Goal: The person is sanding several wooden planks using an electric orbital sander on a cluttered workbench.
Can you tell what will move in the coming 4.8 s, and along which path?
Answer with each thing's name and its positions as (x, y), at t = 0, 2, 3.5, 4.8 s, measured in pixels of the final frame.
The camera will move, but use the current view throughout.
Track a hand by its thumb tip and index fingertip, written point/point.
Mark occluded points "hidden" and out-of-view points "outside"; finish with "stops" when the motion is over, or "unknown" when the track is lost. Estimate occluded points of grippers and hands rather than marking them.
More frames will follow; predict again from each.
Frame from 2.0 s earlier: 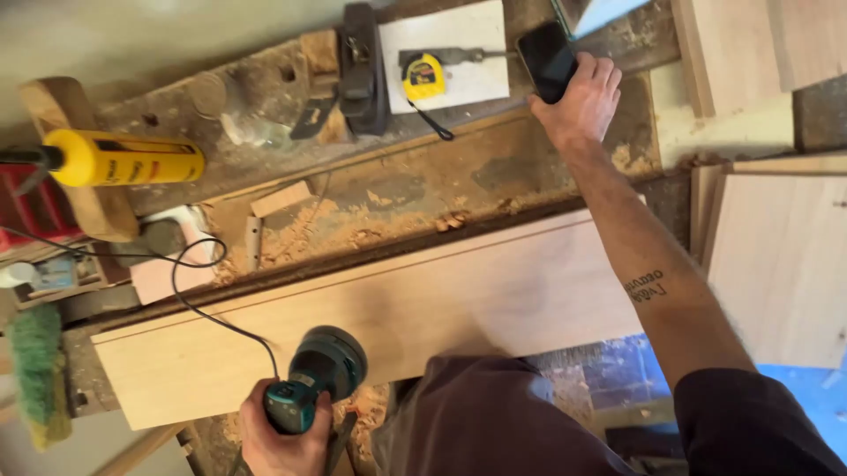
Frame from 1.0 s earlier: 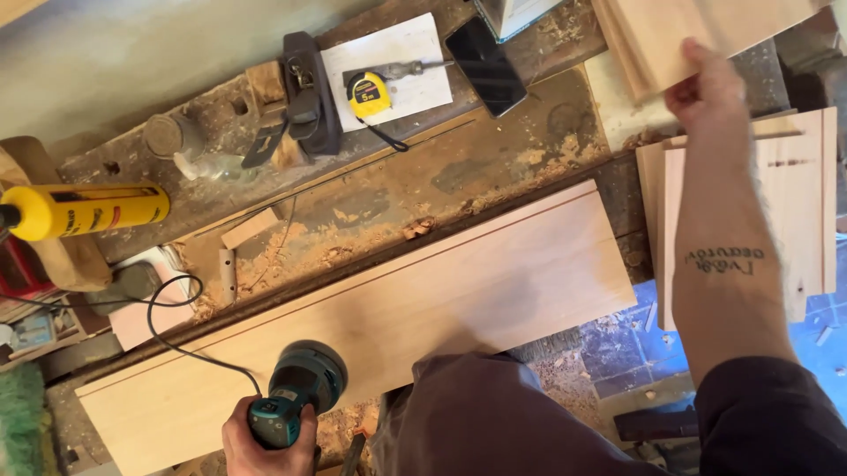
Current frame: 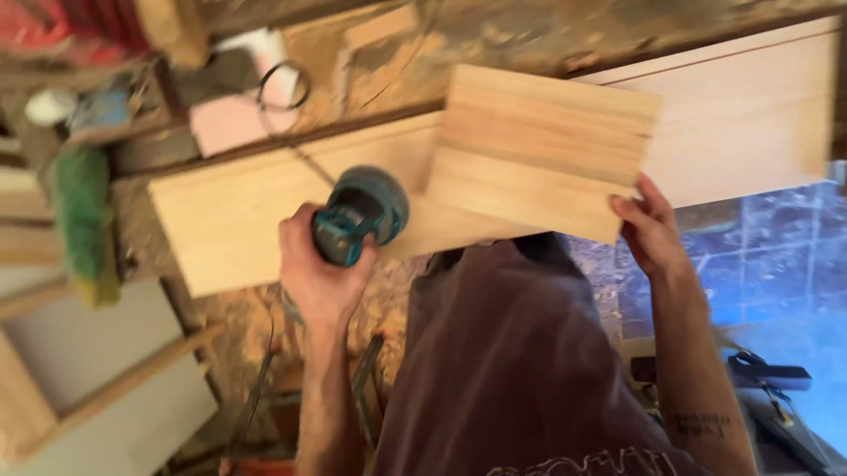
teal orbital sander with dust bag: (357, 216) (410, 201) (516, 182) (475, 178)
short wooden plank with dark streaks: (543, 152) (440, 173) stops
left hand: (371, 240)/(325, 207) (433, 227)/(392, 188) (531, 202)/(534, 139) (489, 213)/(494, 153)
right hand: (617, 203)/(627, 177) (642, 93)/(709, 31) (558, 202)/(580, 159) (495, 169)/(488, 137)

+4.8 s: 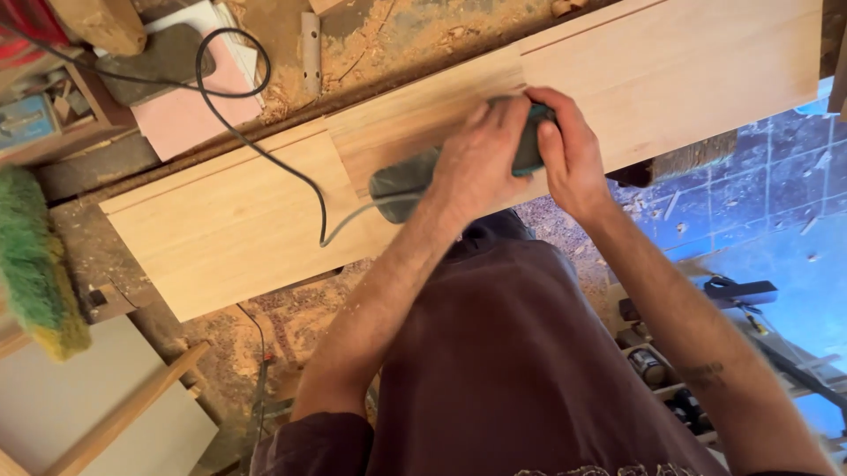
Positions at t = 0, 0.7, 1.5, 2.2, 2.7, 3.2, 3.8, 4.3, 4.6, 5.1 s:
teal orbital sander with dust bag: (513, 139) (476, 139) (464, 113) (457, 162) (451, 167) (466, 116) (477, 185) (462, 126) (463, 117) (484, 178)
left hand: (524, 177)/(527, 108) (500, 180)/(491, 104) (391, 226)/(384, 232) (392, 164)/(338, 133) (385, 173)/(355, 138) (401, 206)/(368, 176) (398, 209)/(364, 182) (401, 209)/(367, 180) stops
right hand: (548, 123)/(531, 88) (505, 119)/(500, 84) (464, 135)/(466, 93) (457, 158)/(473, 128) (452, 161)/(464, 132) (461, 105)/(480, 75) (476, 185)/(491, 158) (460, 114)/(473, 83) (463, 105)/(482, 79) (483, 179)/(504, 152)

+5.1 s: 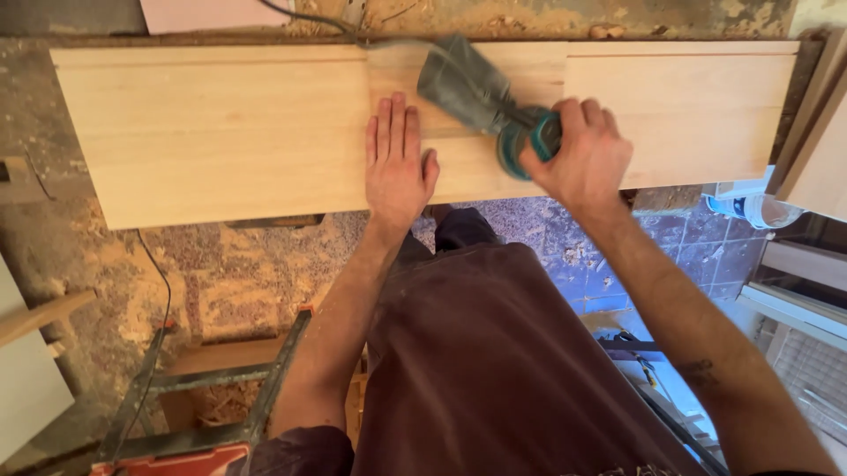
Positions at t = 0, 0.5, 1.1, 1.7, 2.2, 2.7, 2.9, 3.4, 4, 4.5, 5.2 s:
teal orbital sander with dust bag: (531, 139) (553, 110) (548, 114) (496, 160) (477, 166) (590, 93) (597, 36) (548, 130) (477, 66) (425, 132) (468, 79)
left hand: (435, 150)/(413, 106) (434, 147)/(414, 106) (433, 145)/(415, 107) (384, 153)/(384, 113) (488, 196)/(515, 123) (588, 118)/(629, 47) (603, 57)/outside (550, 159)/(581, 104) (501, 81)/(512, 11) (454, 156)/(453, 93) (470, 96)/(478, 35)
right hand: (529, 140)/(560, 117) (550, 101)/(583, 86) (543, 108)/(578, 86) (487, 164)/(517, 140) (517, 138)/(508, 102) (589, 161)/(610, 133) (605, 155)/(620, 133) (586, 158)/(600, 137) (576, 163)/(588, 143) (576, 165)/(585, 144) (578, 175)/(593, 154)

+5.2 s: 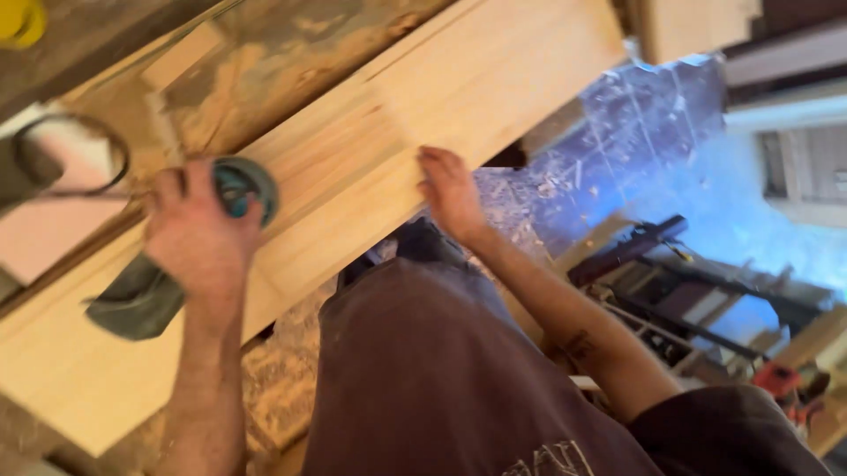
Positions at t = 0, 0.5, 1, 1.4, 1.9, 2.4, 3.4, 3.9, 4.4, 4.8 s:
teal orbital sander with dust bag: (232, 201) (305, 235) (273, 229) (251, 183) (303, 241) (328, 196) (337, 148) (363, 194) (361, 195) (348, 201)
short pale wooden plank: (704, 24) (704, 24) (704, 24) (704, 24) (704, 24) outside outside outside outside outside
left hand: (250, 207)/(204, 170) (329, 243)/(297, 208) (287, 228)/(250, 202) (263, 190)/(228, 149) (321, 254)/(294, 216) (339, 208)/(303, 174) (351, 153)/(310, 128) (374, 202)/(340, 173) (369, 200)/(336, 179) (360, 210)/(327, 182)
right hand: (419, 183)/(418, 160) (426, 182)/(425, 161) (426, 184)/(425, 160) (421, 187)/(421, 161) (423, 184)/(423, 160) (629, 18)/outside outside outside outside (548, 48)/(536, 54)

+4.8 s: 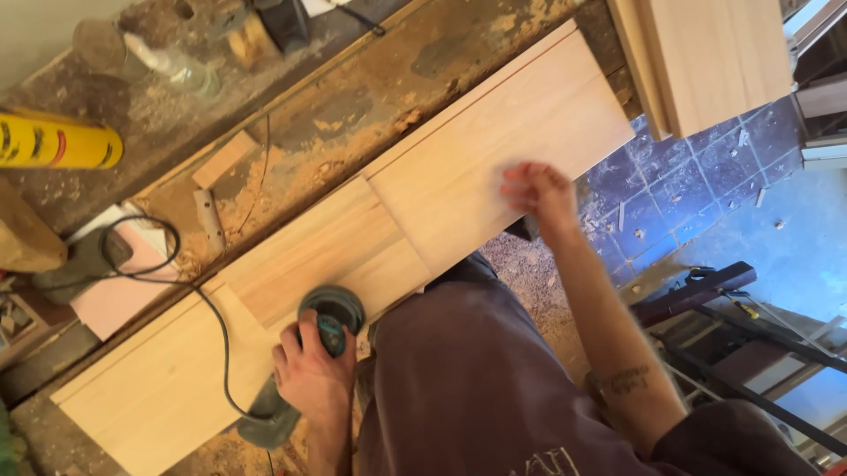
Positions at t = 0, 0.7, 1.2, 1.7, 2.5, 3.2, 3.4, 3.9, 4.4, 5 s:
teal orbital sander with dust bag: (328, 325) (211, 312) (247, 396) (199, 303) (243, 387) (300, 269) (344, 258) (330, 214) (327, 291) (222, 308)
left hand: (340, 331)/(308, 311) (242, 307)/(186, 289) (291, 400)/(246, 378) (235, 292)/(177, 278) (289, 390)/(242, 369) (332, 270)/(292, 236) (374, 267)/(346, 231) (364, 223)/(329, 182) (349, 309)/(333, 271) (244, 307)/(194, 289)
right hand: (533, 166)/(522, 169) (405, 293)/(410, 282) (402, 289)/(410, 281) (406, 288)/(413, 279) (403, 289)/(410, 278) (409, 288)/(418, 279) stops

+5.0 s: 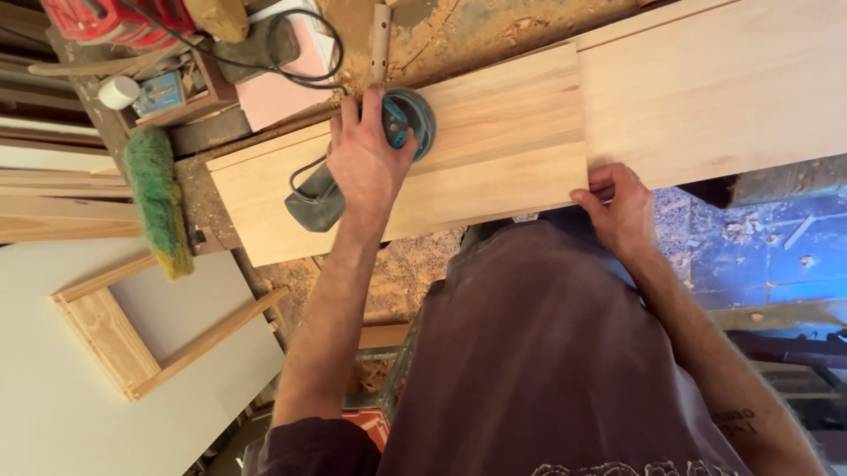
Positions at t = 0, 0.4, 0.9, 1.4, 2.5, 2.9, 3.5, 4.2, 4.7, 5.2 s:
teal orbital sander with dust bag: (394, 128) (501, 80) (497, 86) (370, 137) (553, 182) (552, 74) (506, 195) (412, 131) (377, 234) (372, 137)
left hand: (411, 137)/(379, 94) (534, 85)/(521, 29) (530, 94)/(521, 43) (399, 142)/(359, 102) (564, 207)/(590, 167) (579, 98)/(575, 27) (534, 226)/(525, 176) (441, 129)/(403, 84) (408, 249)/(383, 210) (402, 133)/(371, 110)
right hand: (575, 191)/(591, 183) (575, 193)/(591, 186) (574, 193)/(589, 185) (568, 193)/(584, 185) (669, 169)/(598, 178) (667, 173)/(604, 183) (586, 192)/(589, 184) (568, 201)/(592, 201) (571, 198)/(584, 207) (582, 204)/(577, 208)

